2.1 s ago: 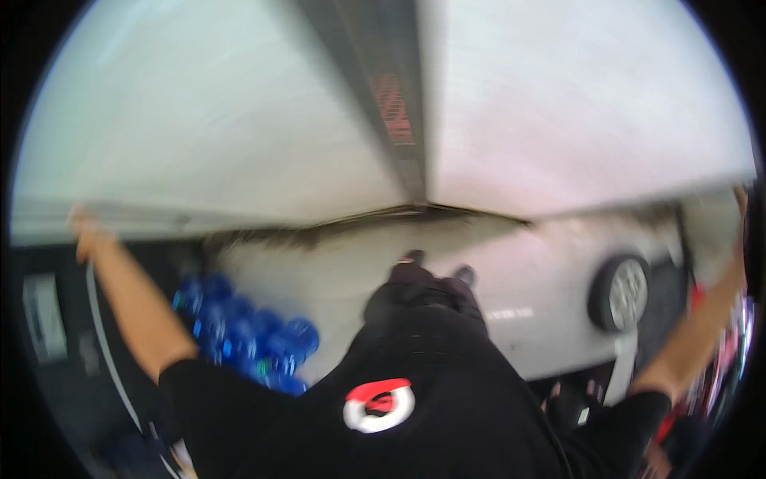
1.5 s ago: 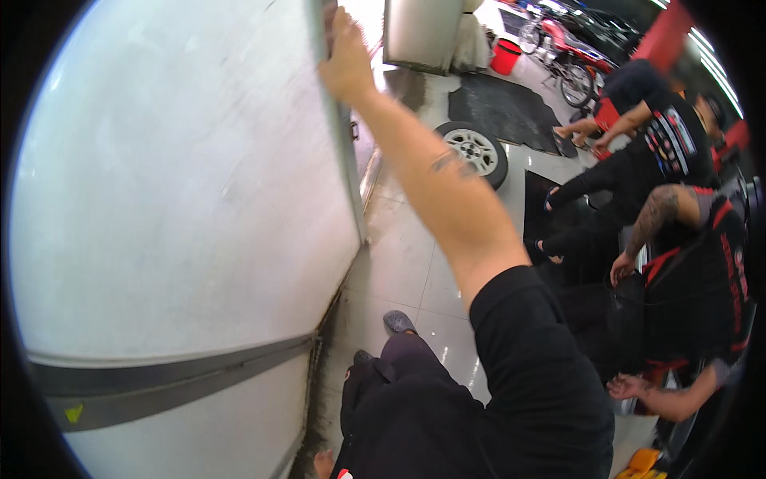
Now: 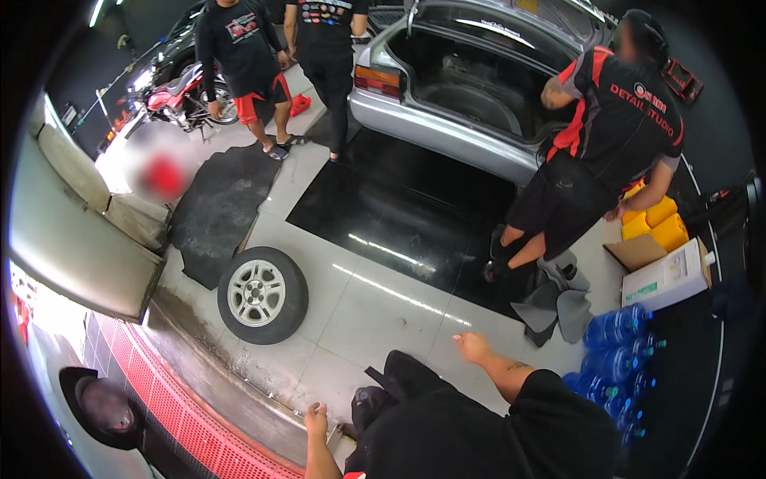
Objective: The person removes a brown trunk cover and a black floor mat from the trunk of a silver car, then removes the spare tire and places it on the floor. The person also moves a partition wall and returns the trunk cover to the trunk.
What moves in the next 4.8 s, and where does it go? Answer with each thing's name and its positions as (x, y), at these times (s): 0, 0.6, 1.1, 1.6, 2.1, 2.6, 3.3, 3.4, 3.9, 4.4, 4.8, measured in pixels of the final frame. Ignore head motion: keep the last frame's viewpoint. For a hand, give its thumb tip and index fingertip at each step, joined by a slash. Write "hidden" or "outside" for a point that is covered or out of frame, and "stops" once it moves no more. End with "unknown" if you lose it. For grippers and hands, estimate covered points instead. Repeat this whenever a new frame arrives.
black trunk floor mat: (221, 210) (221, 210) (221, 210) (221, 210) (221, 210) (221, 210) (235, 206) (232, 202) (215, 183) (199, 170) (188, 149)
brown trunk cover board: hidden (245, 240) (245, 240) (245, 240) (245, 240) (245, 240) (254, 234) (249, 229) (220, 207) (198, 163) (179, 133)
left hand: (326, 406)/(320, 404) (291, 348)/(283, 350) (270, 322)/(264, 328) (259, 245)/(256, 252) (254, 249)/(251, 259) (248, 217)/(250, 224) (260, 229)/(260, 230) (255, 225)/(256, 227) (229, 199)/(230, 203) (200, 173)/(199, 175) (167, 156)/(166, 159)
right hand: (455, 338)/(461, 342) (418, 285)/(423, 281) (381, 253)/(387, 248) (324, 201)/(327, 200) (293, 158)/(297, 159) (274, 172)/(277, 171) (274, 170)/(277, 171) (279, 172)/(277, 172) (272, 173)/(274, 173) (231, 136)/(238, 135) (203, 116)/(205, 116)

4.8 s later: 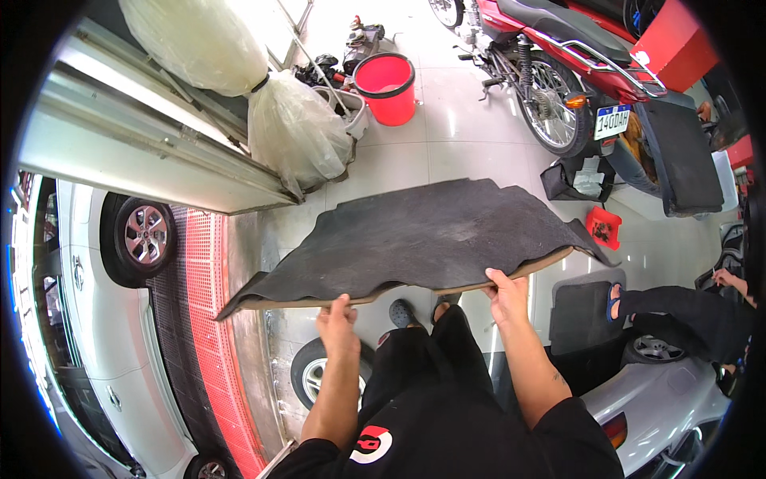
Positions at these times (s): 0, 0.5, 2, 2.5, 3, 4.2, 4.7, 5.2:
black trunk floor mat: (416, 239) (438, 224) (411, 151) (441, 206) stops
brown trunk cover board: (401, 291) (422, 263) (411, 179) (395, 207) (438, 273) (470, 466) outside outside
left hand: (343, 296)/(337, 301) (331, 286)/(315, 296) (346, 195)/(355, 183) (292, 238)/(306, 232) (301, 263)/(317, 260) (373, 355)/(385, 355) (407, 412)/(416, 409) (453, 468)/(455, 470)
right hand: (489, 273)/(495, 264) (484, 244)/(490, 245) (476, 201)/(486, 196) (483, 250)/(493, 242) (493, 325)/(508, 317) (490, 462)/(488, 458) outside outside

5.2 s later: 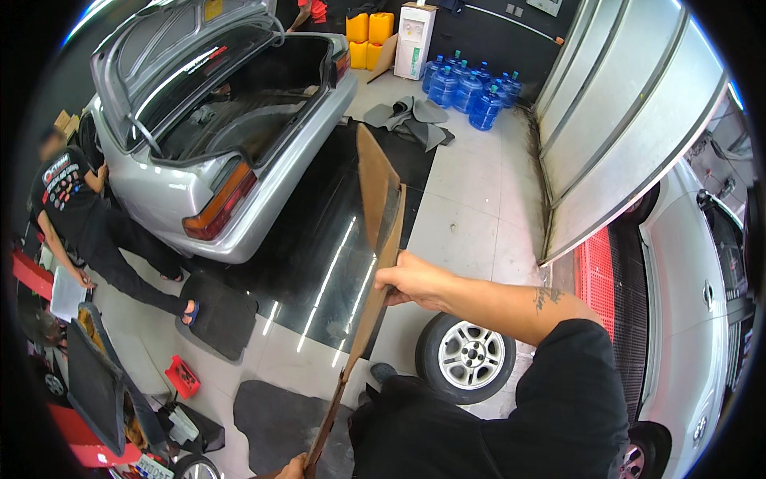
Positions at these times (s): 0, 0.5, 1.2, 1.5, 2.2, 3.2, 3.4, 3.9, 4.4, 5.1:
brown trunk cover board: (369, 311) (379, 292) (460, 198) (478, 162) (508, 125) (528, 93) (532, 90) (535, 79) (533, 70) (534, 65)
left hand: (305, 472)/(307, 457) (296, 414)/(298, 399) (363, 276)/(365, 268) (396, 220)/(398, 212) (466, 141)/(467, 139) (513, 102)/(510, 100) (521, 95)/(517, 93) (526, 83)/(523, 83) (528, 74)/(526, 73) (529, 64)/(528, 64)
right hand: (375, 281)/(371, 281) (404, 268)/(400, 257) (472, 190)/(468, 187) (486, 156)/(482, 155) (513, 119)/(511, 121) (530, 86)/(529, 89) (532, 82)/(531, 85) (534, 72)/(534, 74) (534, 65)/(533, 66) (538, 60)/(537, 61)

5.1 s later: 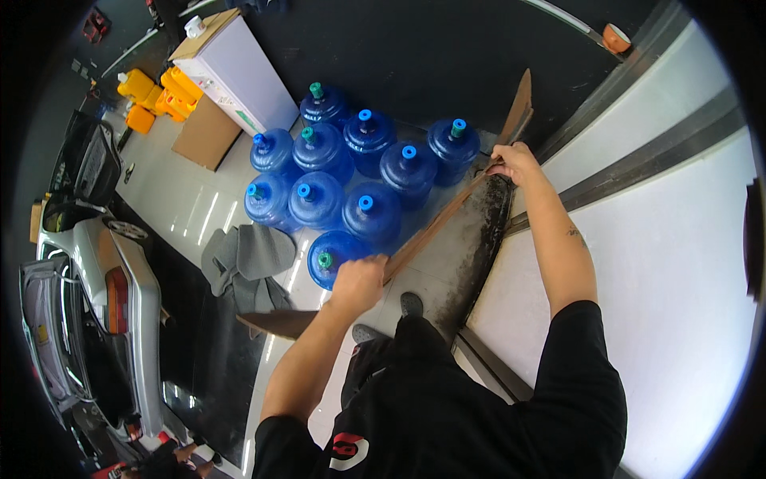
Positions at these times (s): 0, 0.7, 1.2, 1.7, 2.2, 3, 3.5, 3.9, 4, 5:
brown trunk cover board: (429, 234) (424, 248) (402, 277) (410, 282) (414, 273) (353, 320) (263, 422) (212, 435) (205, 431) (116, 359)
left hand: (376, 275)/(381, 264) (394, 311)/(400, 291) (327, 370)/(308, 358) (346, 372)/(302, 348) (338, 366)/(340, 346) (288, 391)/(287, 381) (245, 476)/(240, 471) outside outside (153, 456)/(148, 453)
right hand: (492, 153)/(491, 153) (531, 150)/(533, 129) (548, 154)/(544, 136) (560, 157)/(548, 146) (553, 182)/(531, 148) (528, 203)/(511, 201) (358, 319)/(347, 320) (230, 329)/(223, 331) (215, 325)/(208, 326) (107, 268)/(102, 267)

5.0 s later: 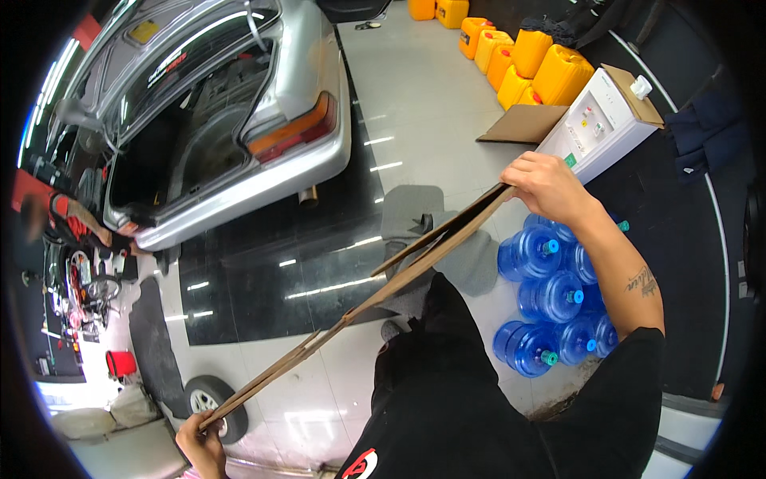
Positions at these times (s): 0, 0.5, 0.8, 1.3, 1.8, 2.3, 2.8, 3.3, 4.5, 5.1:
brown trunk cover board: (359, 311) (389, 188) (408, 133) (420, 85) (429, 62) (440, 48) (463, 35) (471, 31) (470, 23) (487, 12)
left hand: (215, 425)/(208, 417) (263, 269)/(256, 258) (290, 216)/(283, 207) (315, 144)/(309, 137) (348, 94)/(344, 90) (378, 69)/(380, 59) (440, 38)/(440, 35) (476, 32)/(472, 27) outside outside
right hand: (512, 191)/(515, 182) (517, 76)/(518, 70) (504, 27)/(506, 21) outside outside outside outside (477, 14)/(481, 13) (498, 18)/(500, 16) (527, 27)/(528, 26)

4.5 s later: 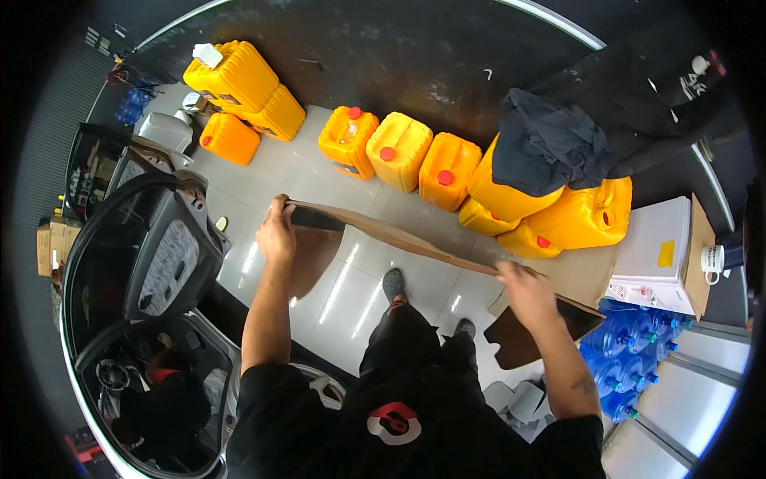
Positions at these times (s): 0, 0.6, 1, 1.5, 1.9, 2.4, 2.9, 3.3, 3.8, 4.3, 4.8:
brown trunk cover board: (401, 242) (403, 181) (408, 160) (415, 136) (418, 141) (377, 138) (379, 142) (379, 142) (379, 142) hidden hidden
left hand: (292, 209)/(282, 199) (294, 113)/(294, 106) (304, 97)/(304, 93) (324, 81)/(317, 61) (330, 123)/(317, 97) (328, 200)/(314, 185) (310, 332)/(302, 331) (286, 332)/(280, 335) (274, 336)/(276, 343) (337, 354)/(347, 358) (361, 346)/(370, 326)
right hand: (502, 283)/(502, 270) (549, 227)/(550, 224) (546, 182)/(547, 178) (542, 166)/(550, 150) (536, 164)/(551, 143) (461, 147)/(467, 117) (451, 135)/(457, 104) (382, 158)/(359, 132) (295, 182)/(290, 173) (261, 214)/(267, 204) (264, 267)/(266, 261)

